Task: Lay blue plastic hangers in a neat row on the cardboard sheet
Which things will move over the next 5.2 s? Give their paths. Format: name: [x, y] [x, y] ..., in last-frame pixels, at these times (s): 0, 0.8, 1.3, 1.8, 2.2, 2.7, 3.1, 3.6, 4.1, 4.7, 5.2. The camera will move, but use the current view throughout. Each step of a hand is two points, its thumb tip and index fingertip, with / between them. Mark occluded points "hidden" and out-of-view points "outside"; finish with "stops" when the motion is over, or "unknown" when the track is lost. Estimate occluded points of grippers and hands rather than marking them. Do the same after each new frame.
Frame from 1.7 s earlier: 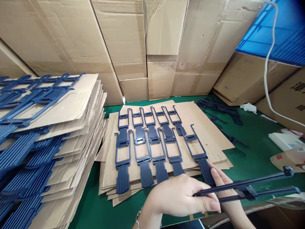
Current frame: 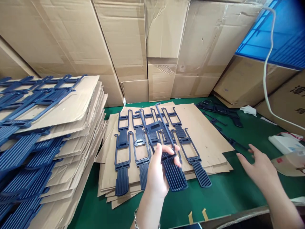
blue plastic hanger: [167, 153] [165, 151] [171, 153] [168, 155] [171, 155] [155, 152] [144, 151] [145, 151] [147, 151] [148, 150] [149, 151]
blue plastic hanger: hidden hidden hidden [192, 136] [190, 129] [211, 117] [196, 122] [193, 123] [190, 123] stops
left hand: [161, 144]/[171, 155] [162, 143]/[168, 150] [171, 145]/[178, 145] [165, 144]/[175, 149] [175, 146]/[179, 145] [155, 146]/[160, 147] [146, 146]/[147, 145] [146, 146]/[147, 145] [148, 146]/[148, 145] stops

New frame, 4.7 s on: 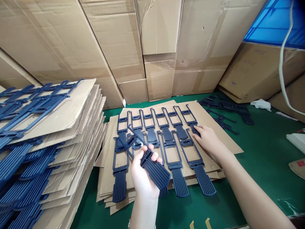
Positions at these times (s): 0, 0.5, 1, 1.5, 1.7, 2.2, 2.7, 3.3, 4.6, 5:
blue plastic hanger: [143, 156] [145, 156] [135, 179] outside outside outside outside [125, 228] [139, 221] outside
blue plastic hanger: [175, 164] [175, 164] [175, 164] [175, 164] [175, 164] [178, 162] [246, 148] [180, 165] stops
left hand: [144, 150]/[144, 150] [146, 150]/[146, 150] [137, 171]/[141, 178] [117, 221]/outside [121, 227]/outside outside [130, 224]/outside [130, 216]/[135, 227] [138, 209]/[149, 225] outside
right hand: [194, 133]/[193, 127] [193, 131]/[193, 125] [187, 161]/[184, 144] [191, 191]/[166, 174] [187, 192]/[165, 175] [194, 192]/[171, 176] [236, 185]/[236, 168] [188, 190]/[188, 193] outside outside

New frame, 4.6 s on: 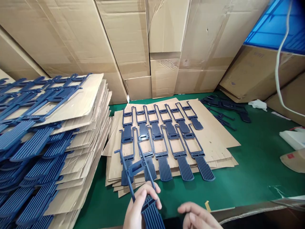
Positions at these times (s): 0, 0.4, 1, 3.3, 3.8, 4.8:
blue plastic hanger: [146, 198] [179, 207] [219, 152] [214, 147] stops
left hand: [146, 188]/[156, 200] [170, 211]/[188, 205] [125, 196]/[130, 192] [111, 182]/[109, 173] [107, 187]/[110, 177] [115, 181]/[113, 174]
right hand: [188, 210]/[177, 209] [184, 224]/[176, 227] [222, 159]/[220, 160] [229, 147]/[226, 150] [230, 146]/[226, 146] [229, 145]/[226, 147]

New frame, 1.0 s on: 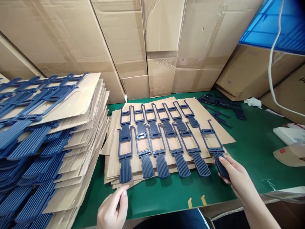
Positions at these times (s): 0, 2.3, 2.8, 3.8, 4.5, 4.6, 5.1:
blue plastic hanger: [193, 150] [193, 150] [198, 146] [197, 146] [216, 162] stops
blue plastic hanger: [215, 149] [210, 145] [211, 144] [211, 144] [235, 161] stops
blue plastic hanger: [189, 114] [189, 114] [190, 114] [191, 114] [207, 121] stops
blue plastic hanger: [177, 151] [177, 151] [181, 149] [180, 149] [197, 164] stops
cardboard sheet: [166, 135] [167, 135] [168, 134] [168, 133] [181, 145] stops
left hand: [124, 193]/[128, 189] [110, 180]/[108, 172] [106, 184]/[109, 175] [114, 178]/[112, 172] [125, 184]/[121, 178] [128, 180]/[126, 173] [130, 176]/[118, 168]
right hand: [218, 156]/[216, 157] [225, 145]/[223, 148] [226, 143]/[222, 144] [225, 142]/[222, 145] [245, 159]/[245, 156] [238, 155]/[234, 151] [235, 152]/[231, 147]

